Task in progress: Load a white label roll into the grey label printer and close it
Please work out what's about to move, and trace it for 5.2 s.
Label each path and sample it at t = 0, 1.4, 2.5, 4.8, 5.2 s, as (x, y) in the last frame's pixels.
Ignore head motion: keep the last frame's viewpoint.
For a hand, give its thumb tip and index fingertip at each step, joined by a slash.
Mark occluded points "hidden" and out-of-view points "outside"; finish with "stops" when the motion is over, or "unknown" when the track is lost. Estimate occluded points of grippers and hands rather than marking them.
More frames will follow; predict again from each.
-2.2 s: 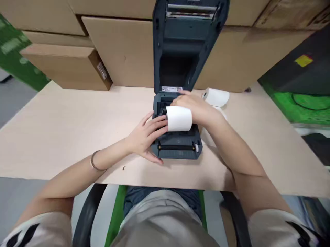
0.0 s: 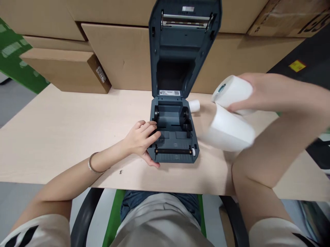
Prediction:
grey label printer with hinged lid: (173, 95) (173, 95) (173, 95) (174, 124) (174, 125)
left hand: (157, 169)/(160, 136) (157, 167)/(161, 132) (158, 164)/(160, 132) (158, 165)/(160, 163) (154, 171)/(161, 173)

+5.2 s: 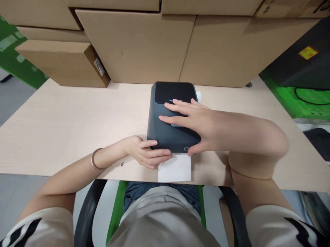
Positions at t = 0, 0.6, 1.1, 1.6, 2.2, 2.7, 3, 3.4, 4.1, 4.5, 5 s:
grey label printer with hinged lid: (175, 117) (175, 117) (174, 103) (172, 88) stops
small white paper roll: (199, 96) (199, 96) (199, 96) (199, 96) (199, 96) (199, 96) (199, 96) (199, 96) (194, 94) hidden (156, 111)
large white label roll: (172, 109) (172, 109) (172, 109) (172, 109) (170, 109) (171, 101) (203, 73) (213, 93) (211, 92) (208, 91) (208, 91)
right hand: (185, 149)/(158, 118) (185, 148)/(165, 121) unknown

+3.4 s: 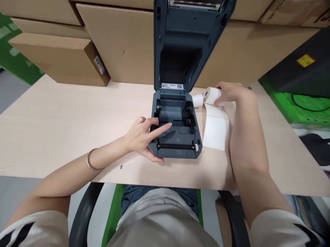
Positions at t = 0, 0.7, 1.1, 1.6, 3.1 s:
small white paper roll: (197, 101) (202, 97) (189, 103) (171, 115) hidden
left hand: (160, 165)/(170, 123) (161, 166)/(170, 124) (161, 164)/(170, 124) (161, 165)/(170, 123) (161, 163)/(160, 132)
right hand: (213, 101)/(216, 90) (206, 94)/(204, 94) (195, 105)/(187, 101) (182, 109)/(171, 107) unknown

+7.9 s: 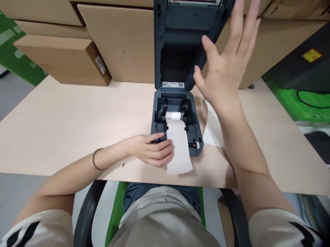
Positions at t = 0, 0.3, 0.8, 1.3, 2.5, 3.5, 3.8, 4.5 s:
small white paper roll: (174, 117) (174, 117) (175, 120) (189, 100) (200, 102) stops
large white label roll: (222, 94) (222, 94) (222, 94) hidden hidden (176, 100) (174, 107) (174, 109)
left hand: (166, 154)/(167, 158) (155, 154)/(169, 129) (156, 148)/(174, 124) (155, 151)/(169, 122) (156, 150)/(171, 122) (155, 152)/(168, 123) (156, 151)/(165, 123) (159, 160)/(169, 130)
right hand: (202, 60)/(199, 42) (179, 97)/(177, 97) (178, 109)/(174, 116) (191, 102)/(191, 98) unknown

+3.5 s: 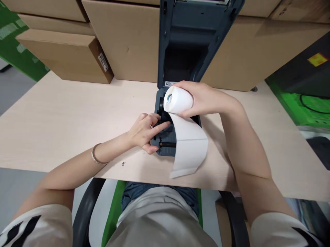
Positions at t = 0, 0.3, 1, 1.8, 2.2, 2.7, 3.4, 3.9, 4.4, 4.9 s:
grey label printer with hinged lid: (179, 85) (179, 85) (179, 85) (179, 85) (179, 85) (179, 85) (179, 85) (181, 101) (183, 118) (182, 119)
large white label roll: (179, 100) (176, 107) (176, 110) stops
left hand: (156, 152)/(169, 123) (156, 151)/(167, 123) (159, 160)/(170, 130) (157, 161)/(167, 121) (157, 160)/(168, 128) (157, 160)/(171, 131) (165, 156)/(167, 152) (161, 154)/(171, 163) unknown
right hand: (181, 115)/(169, 93) (177, 118)/(166, 101) (184, 111)/(183, 111) (187, 130)/(188, 131) (183, 133)/(194, 138) (180, 131)/(171, 130) (186, 86)/(174, 94) unknown

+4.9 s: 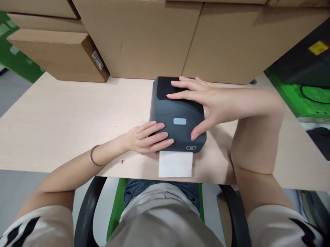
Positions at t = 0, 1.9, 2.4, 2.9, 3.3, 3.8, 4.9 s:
grey label printer with hinged lid: (178, 115) hidden hidden (175, 84) stops
large white label roll: (173, 106) (173, 106) (173, 106) (173, 106) (173, 106) (189, 79) hidden

